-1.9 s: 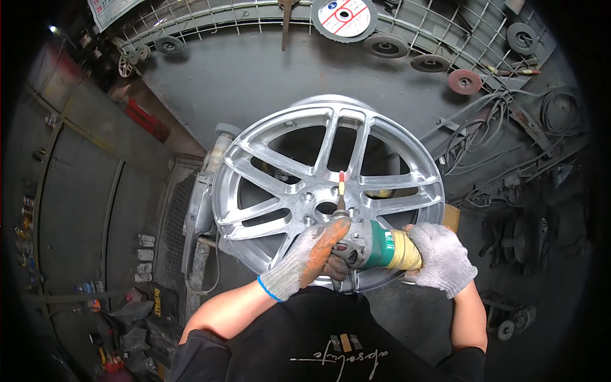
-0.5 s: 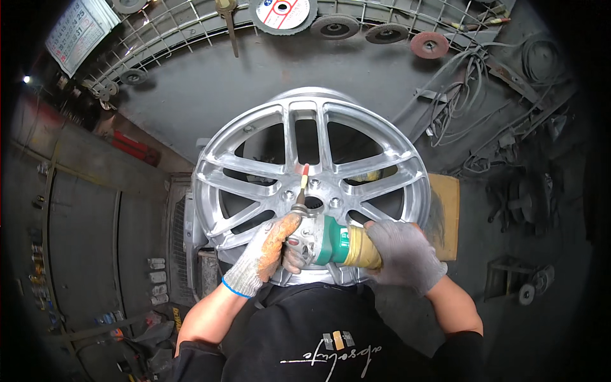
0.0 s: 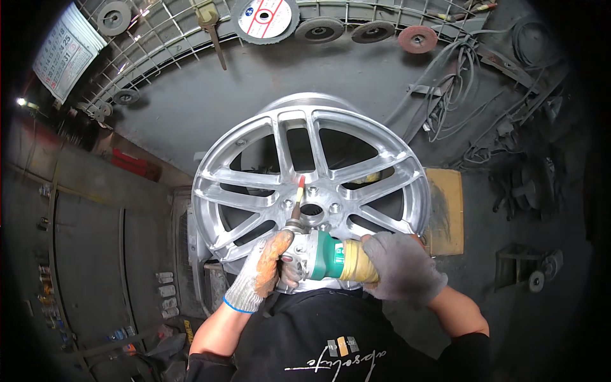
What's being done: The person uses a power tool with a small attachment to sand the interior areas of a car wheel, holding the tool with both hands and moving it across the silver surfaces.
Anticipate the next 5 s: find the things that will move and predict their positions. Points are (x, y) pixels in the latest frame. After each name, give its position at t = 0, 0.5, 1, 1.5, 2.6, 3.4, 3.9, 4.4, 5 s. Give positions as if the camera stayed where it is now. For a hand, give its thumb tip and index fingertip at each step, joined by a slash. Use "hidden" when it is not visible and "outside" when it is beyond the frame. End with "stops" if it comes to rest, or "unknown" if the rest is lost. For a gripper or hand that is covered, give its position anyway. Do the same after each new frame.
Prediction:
green angle grinder with sanding tip: (327, 256) (319, 258) (332, 253) (336, 243) (344, 249) (330, 255) (328, 253) (340, 238) (345, 242)
left hand: (284, 230)/(299, 235) (278, 235)/(293, 233) (287, 226)/(302, 229) (293, 219)/(307, 223) (302, 232)/(314, 238) (289, 234)/(300, 239) (291, 229)/(298, 236) (298, 218)/(308, 228) (304, 225)/(314, 236)
right hand: (367, 282)/(364, 244) (362, 288)/(360, 247) (371, 275)/(371, 239) (371, 264)/(371, 227) (378, 270)/(376, 232) (361, 275)/(362, 245) (358, 277)/(363, 244) (372, 263)/(370, 225) (374, 264)/(373, 228)

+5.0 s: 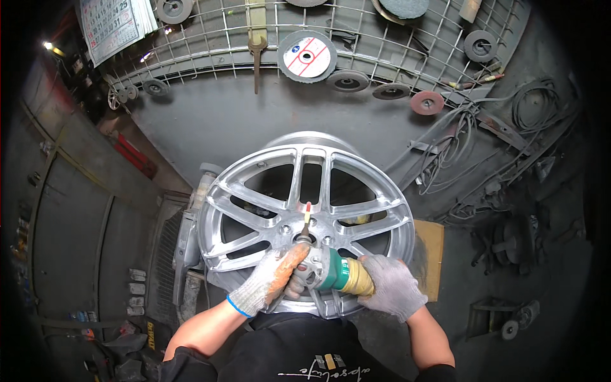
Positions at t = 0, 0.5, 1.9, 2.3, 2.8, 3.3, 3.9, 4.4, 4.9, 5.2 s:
green angle grinder with sanding tip: (335, 270) (339, 277) (342, 266) (330, 269) (324, 274) (328, 272) (329, 274) (328, 276) (338, 269) (351, 294)
left hand: (301, 249)/(307, 261) (302, 252)/(309, 264) (306, 243)/(308, 260) (297, 243)/(292, 261) (293, 244)/(299, 258) (295, 243)/(304, 250) (298, 246)/(303, 259) (295, 246)/(300, 261) (306, 246)/(307, 263) (315, 286)/(323, 280)
right hand: (358, 293)/(362, 261) (360, 299)/(365, 268) (371, 292)/(371, 256) (359, 294)/(360, 261) (347, 298)/(355, 267) (354, 300)/(357, 266) (354, 298)/(360, 266) (350, 302)/(358, 269) (367, 298)/(369, 261) (376, 312)/(377, 280)

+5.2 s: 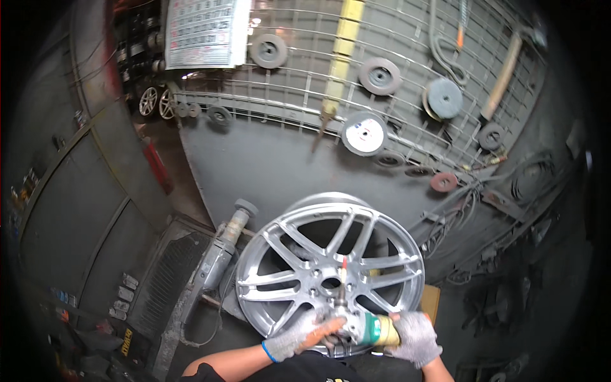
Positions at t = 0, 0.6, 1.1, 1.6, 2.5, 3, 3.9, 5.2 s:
green angle grinder with sanding tip: (369, 329) (351, 347) (347, 360) (340, 367) (328, 369) (344, 358) (379, 329) (370, 309)
right hand: (387, 346)/(393, 318) (373, 368)/(374, 338) (364, 379)/(369, 352) outside/(363, 357) (330, 381)/(351, 361) (363, 368)/(369, 344) (415, 329)/(415, 307) (416, 317)/(410, 291)

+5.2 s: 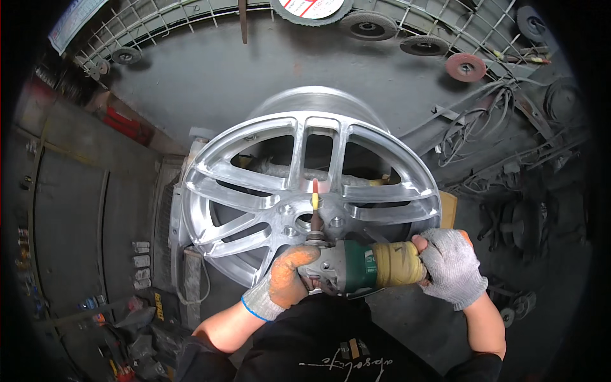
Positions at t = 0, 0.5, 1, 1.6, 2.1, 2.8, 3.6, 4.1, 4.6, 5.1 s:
green angle grinder with sanding tip: (359, 265) (357, 263) (365, 265) (367, 270) (366, 269) (374, 263) (356, 263) (350, 262) (340, 261) (331, 269)
left hand: (307, 253)/(332, 243) (302, 250)/(327, 242) (313, 248)/(332, 242) (319, 256)/(337, 247) (317, 252)/(335, 246) (326, 250)/(345, 245) (310, 245)/(331, 240) (303, 243)/(326, 241) (294, 239)/(316, 238) (288, 247)/(303, 246)
right hand: (424, 275)/(417, 243) (423, 274)/(414, 243) (425, 273)/(420, 239) (424, 277)/(423, 245) (423, 279)/(420, 245) (429, 269)/(425, 237) (417, 274)/(412, 240) (411, 275)/(409, 241) (401, 281)/(400, 246) (389, 288)/(393, 257)

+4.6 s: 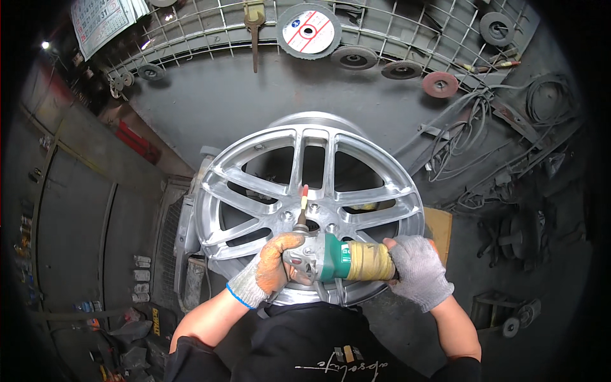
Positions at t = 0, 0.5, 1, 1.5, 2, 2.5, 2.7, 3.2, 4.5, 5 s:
green angle grinder with sanding tip: (334, 259) (326, 265) (318, 267) (319, 265) (322, 258) (335, 265) (331, 265) (339, 302) (407, 326) (431, 326)
silver alloy car wheel: (310, 218) (310, 218) (310, 218) (310, 218) (310, 218) (310, 218) (310, 218) (310, 218) (310, 218) (321, 227)
left hand: (293, 238)/(313, 240) (287, 243)/(301, 244) (277, 241)/(293, 234) (281, 238)/(299, 236) (284, 230)/(298, 228) (295, 242)/(313, 241) (294, 241)/(314, 240) (298, 293)/(305, 274) (287, 280)/(276, 251) (199, 233)/(198, 222)
right hand: (393, 278)/(388, 242) (382, 286)/(382, 252) (373, 289)/(377, 258) (374, 290)/(379, 256) (375, 284)/(379, 251) (391, 283)/(390, 251) (389, 282)/(389, 248) (388, 316)/(390, 283) (416, 325)/(408, 304) (470, 340)/(434, 303)

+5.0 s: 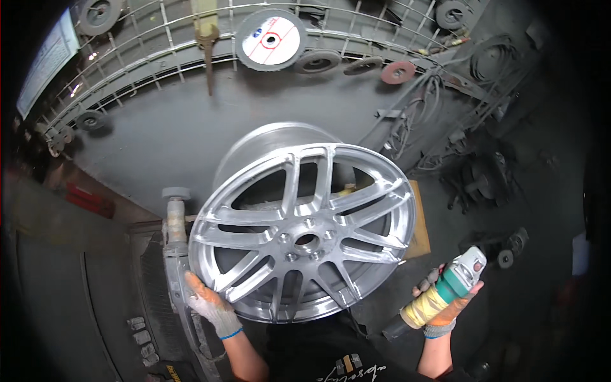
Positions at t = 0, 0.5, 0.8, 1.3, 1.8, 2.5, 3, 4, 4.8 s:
green angle grinder with sanding tip: (449, 286) (457, 326) (456, 317) (427, 322) (428, 355) (420, 356) (417, 358) (422, 354) (420, 339)
silver alloy car wheel: (305, 233) (294, 229) (293, 220) (279, 212) (310, 219) (307, 218) (307, 218) (307, 218) (293, 214)
left hand: (192, 281)/(185, 268) (340, 121)/(297, 132) (419, 185)/(409, 166) (173, 275)/(170, 266) (184, 200)/(188, 199) outside/(376, 359) outside/(392, 363) (163, 228)/(160, 215) (206, 286)/(202, 278)
right hand: (485, 284)/(444, 267) (478, 326)/(454, 309) (475, 319)/(454, 303) (457, 316)/(427, 307) (458, 353)/(429, 337) (453, 341)/(418, 338) outside/(430, 344) (418, 370)/(414, 344) (416, 353)/(411, 327)

